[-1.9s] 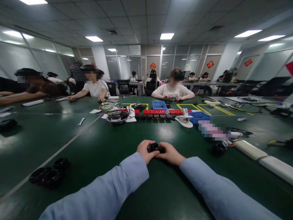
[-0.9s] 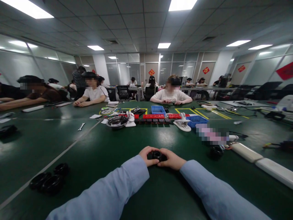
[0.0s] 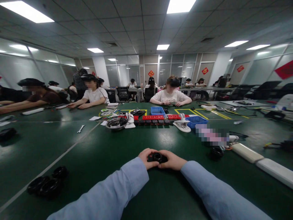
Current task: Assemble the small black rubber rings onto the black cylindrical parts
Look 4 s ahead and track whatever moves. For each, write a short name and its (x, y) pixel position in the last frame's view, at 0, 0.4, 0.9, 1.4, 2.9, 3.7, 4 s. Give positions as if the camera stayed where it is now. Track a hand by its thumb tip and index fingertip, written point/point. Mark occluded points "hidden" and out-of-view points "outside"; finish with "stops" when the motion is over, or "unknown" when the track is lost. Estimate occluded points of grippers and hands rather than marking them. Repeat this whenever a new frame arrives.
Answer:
right hand: (159, 167)/(155, 157) (159, 167)/(156, 158) (155, 161)/(159, 156) (158, 167)/(156, 158) (158, 167)/(156, 160) (155, 164)/(158, 157) (155, 162)/(157, 154)

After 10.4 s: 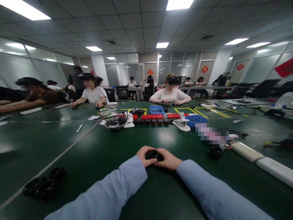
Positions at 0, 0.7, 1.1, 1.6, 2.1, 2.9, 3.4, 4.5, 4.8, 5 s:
right hand: (156, 165)/(152, 155) (157, 165)/(153, 157) (154, 158)/(156, 153) (156, 164)/(151, 155) (155, 164)/(152, 155) (153, 158)/(156, 152) (155, 164)/(151, 154) (153, 163)/(152, 152) stops

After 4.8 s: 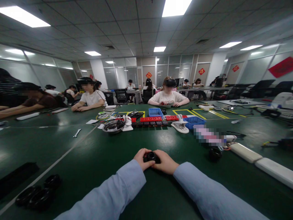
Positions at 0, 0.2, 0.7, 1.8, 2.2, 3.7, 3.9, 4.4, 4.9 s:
right hand: (152, 166)/(151, 158) (152, 165)/(151, 158) (152, 165)/(153, 159) (154, 167)/(153, 160) (153, 162)/(155, 157) (152, 168)/(149, 155) (155, 168)/(151, 160) (153, 165)/(150, 152) (153, 164)/(149, 150)

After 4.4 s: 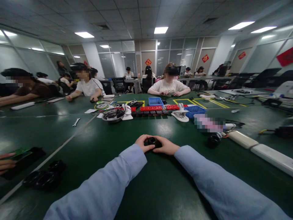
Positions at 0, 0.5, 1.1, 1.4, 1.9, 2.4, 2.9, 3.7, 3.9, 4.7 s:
black cylindrical part with ring: (152, 142) (151, 142) (151, 138) (151, 139) (152, 139) (155, 136) stops
left hand: (153, 146)/(152, 137) (153, 146)/(153, 137) (152, 141)/(150, 133) (152, 142)/(151, 133) (154, 141)/(150, 134) (157, 139)/(155, 132) (157, 140)/(156, 132) (154, 139)/(148, 127) (156, 145)/(150, 130) (157, 144)/(154, 139)
right hand: (154, 151)/(150, 138) (153, 150)/(150, 137) (153, 146)/(151, 139) (153, 145)/(151, 140) (154, 142)/(156, 140) unknown

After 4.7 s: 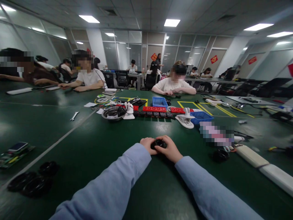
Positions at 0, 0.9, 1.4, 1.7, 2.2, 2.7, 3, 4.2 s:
black cylindrical part with ring: (159, 145) (160, 150) (160, 149) (161, 151) (162, 148) (161, 148) (160, 150) (160, 150)
left hand: (159, 152)/(156, 145) (162, 160)/(156, 145) (161, 157)/(158, 148) (160, 159)/(159, 150) (162, 159)/(157, 139) (159, 154)/(157, 146) (160, 158)/(157, 149) (161, 158)/(156, 147)
right hand: (156, 146)/(157, 140) (158, 153)/(163, 141) (161, 154)/(159, 144) (165, 156)/(159, 145) (158, 152)/(164, 140) (158, 151)/(162, 145) (161, 156)/(158, 144) (159, 155)/(158, 145)

